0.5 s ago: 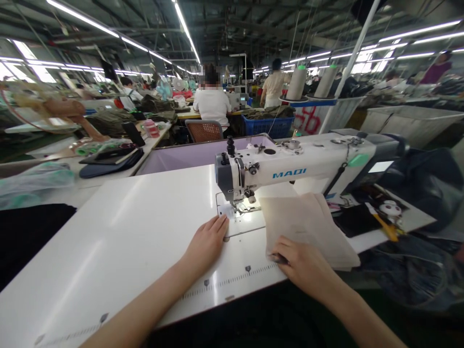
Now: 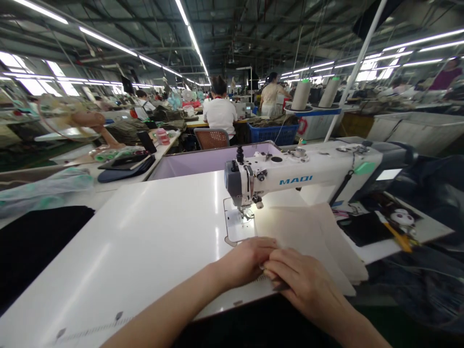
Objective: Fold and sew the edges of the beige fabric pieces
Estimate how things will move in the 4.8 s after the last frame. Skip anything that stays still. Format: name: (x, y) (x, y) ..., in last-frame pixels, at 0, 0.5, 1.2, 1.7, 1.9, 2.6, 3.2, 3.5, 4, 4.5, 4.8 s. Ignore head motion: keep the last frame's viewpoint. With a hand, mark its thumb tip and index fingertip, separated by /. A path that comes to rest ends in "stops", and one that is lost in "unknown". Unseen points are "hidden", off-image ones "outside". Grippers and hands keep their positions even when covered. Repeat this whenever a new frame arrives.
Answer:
beige fabric piece: (299, 242) (228, 254) (235, 242) (230, 248) (232, 248) (231, 250) (232, 250) (232, 248) (230, 247) (231, 246) (237, 246)
left hand: (271, 267)/(289, 253) (188, 287)/(217, 271) (206, 240)/(204, 254) (197, 247)/(195, 237) (196, 249)/(197, 248) (198, 250)/(206, 252) (198, 248)/(206, 253) (199, 245)/(206, 250) (200, 243)/(206, 248) (201, 244)/(205, 250) (209, 249)/(226, 242)
right hand: (274, 271)/(268, 276) (266, 306)/(260, 262) (254, 235)/(260, 219) (255, 247)/(253, 248) (255, 249)/(254, 249) (256, 249)/(255, 249) (255, 248)/(254, 248) (256, 243)/(255, 246) (256, 240)/(254, 248) (259, 242)/(257, 248) (262, 245)/(258, 243)

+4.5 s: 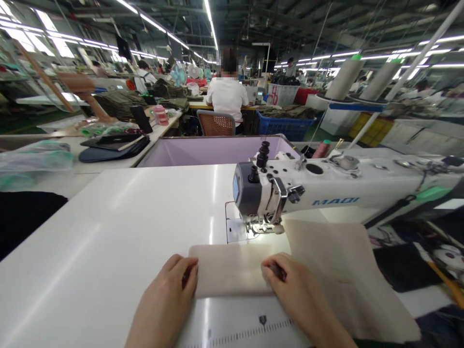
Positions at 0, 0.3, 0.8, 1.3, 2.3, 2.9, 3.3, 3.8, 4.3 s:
beige fabric piece: (232, 269) (240, 270) (235, 232) (236, 228) (233, 224) (228, 203) (227, 204) (227, 203) (208, 249)
small dark thread snips: (278, 272) (276, 276) (257, 274) (255, 271) (257, 271) (253, 252) (255, 254) (256, 256) (261, 266)
left hand: (194, 265)/(199, 269) (204, 272)/(227, 263) (240, 238)/(242, 222) (239, 235)/(245, 224) (242, 251)/(250, 249) (240, 241)/(252, 235) (238, 239)/(250, 230) (238, 239)/(249, 231) (248, 274)/(251, 263)
right hand: (268, 267)/(265, 274) (273, 274)/(268, 270) (256, 271)/(248, 259) (252, 269)/(248, 260) (256, 270)/(250, 261) (255, 252)/(250, 248) (258, 254)/(250, 248) (258, 256)/(250, 249) (259, 264)/(250, 256)

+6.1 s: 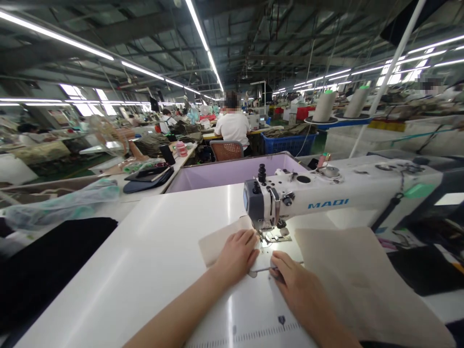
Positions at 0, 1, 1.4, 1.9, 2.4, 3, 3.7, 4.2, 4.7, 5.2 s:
beige fabric piece: (228, 239) (235, 273) (233, 257) (233, 258) (233, 256) (232, 256) (230, 232) (229, 233) (262, 295) (258, 270)
small dark thread snips: (276, 274) (278, 300) (275, 276) (273, 272) (273, 273) (276, 279) (269, 260) (273, 270) (276, 284) (269, 260)
left hand: (256, 251)/(260, 241) (259, 270)/(266, 258) (262, 261)/(265, 252) (264, 257)/(267, 245) (265, 256)/(268, 245) (264, 267)/(268, 254) (259, 251)/(263, 249) (256, 247)/(262, 238) (263, 271)/(268, 269) (261, 252)/(264, 251)
right hand: (278, 272)/(268, 264) (279, 298)/(271, 290) (276, 276)/(269, 272) (276, 272)/(264, 263) (275, 271)/(265, 263) (278, 278)/(265, 265) (269, 259)/(260, 249) (274, 270)/(265, 259) (279, 283)/(265, 268) (272, 261)/(261, 253)

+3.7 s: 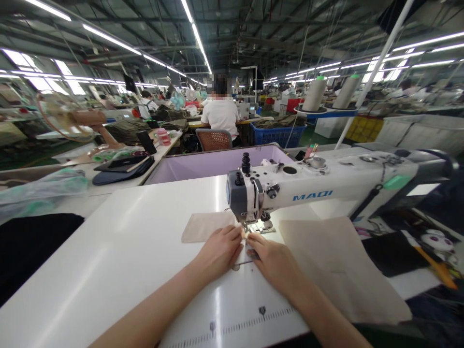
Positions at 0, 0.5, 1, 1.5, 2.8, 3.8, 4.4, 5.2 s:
beige fabric piece: (212, 227) (211, 228) (244, 289) (241, 265) hidden hidden hidden hidden
beige fabric piece: (334, 265) (334, 265) (334, 265) (334, 265) (332, 261) (282, 275) (237, 273) (229, 278)
small dark thread snips: (252, 253) (256, 264) (259, 277) (253, 254) (323, 279) (278, 341) (281, 265) (272, 277)
left hand: (243, 245)/(247, 242) (239, 242)/(246, 232) (246, 265)/(251, 263) (245, 246)/(248, 245) (227, 250)/(232, 234) (242, 310)/(266, 296) (204, 274)/(211, 278) (188, 281)/(188, 259)
right hand: (253, 252)/(243, 243) (257, 263)/(248, 253) (261, 276)/(248, 262) (256, 254)/(244, 247) (313, 273)/(309, 278) (263, 340)/(264, 330) (260, 265)/(261, 264) (258, 275)/(253, 273)

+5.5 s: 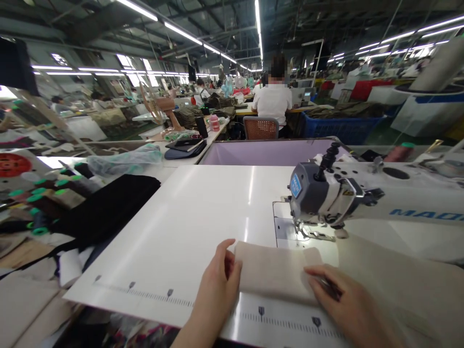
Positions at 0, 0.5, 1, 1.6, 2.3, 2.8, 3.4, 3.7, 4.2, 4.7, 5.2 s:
beige fabric piece: (276, 271) (278, 274) (278, 274) (278, 272) (282, 272) (282, 230) (285, 226) (284, 225) (283, 222) (277, 198) (276, 197)
small dark thread snips: (328, 287) (332, 288) (332, 289) (332, 281) (324, 289) (305, 272) (304, 268) (303, 264) (304, 267) (302, 254) (303, 256)
left hand: (236, 259)/(234, 244) (240, 263)/(248, 264) (240, 261)/(248, 266) (249, 262)/(253, 260) (245, 265)/(263, 258) (288, 234)/(288, 219) (290, 230)/(291, 217) (290, 227)/(291, 215) (297, 264)/(305, 259) (292, 238)/(300, 235) (289, 238)/(301, 231)
right hand: (310, 279)/(303, 274) (312, 280)/(306, 276) (312, 281)/(306, 276) (316, 270)/(311, 276) (329, 288)/(310, 278) (306, 270)/(296, 258) (306, 266)/(297, 259) (304, 262)/(298, 258) (310, 269)/(296, 253) (310, 256)/(295, 244) (307, 257)/(296, 248)

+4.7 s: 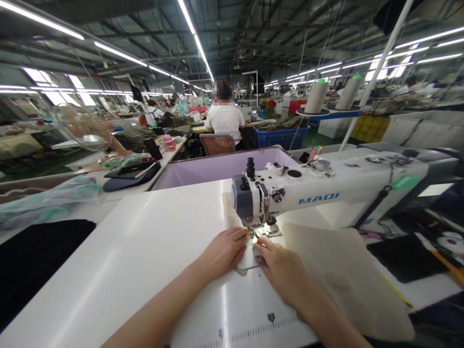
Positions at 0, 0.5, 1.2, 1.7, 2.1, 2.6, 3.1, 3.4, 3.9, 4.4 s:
beige fabric piece: (232, 213) (231, 212) (219, 262) (218, 257) (217, 236) (218, 233) (213, 239) (216, 238) stops
small dark thread snips: (260, 260) (261, 262) (267, 276) (265, 273) (259, 256) (262, 270) stops
left hand: (248, 248)/(255, 242) (246, 248)/(256, 238) (255, 279)/(259, 270) (254, 276)/(259, 261) (249, 247)/(252, 243) (246, 246)/(251, 235) (244, 254)/(248, 239) (246, 253)/(251, 241) stops
right hand: (266, 259)/(253, 253) (264, 262)/(254, 256) (267, 274)/(255, 262) (268, 274)/(256, 263) (263, 256)/(252, 250) (263, 269)/(253, 258) (264, 269)/(253, 260) stops

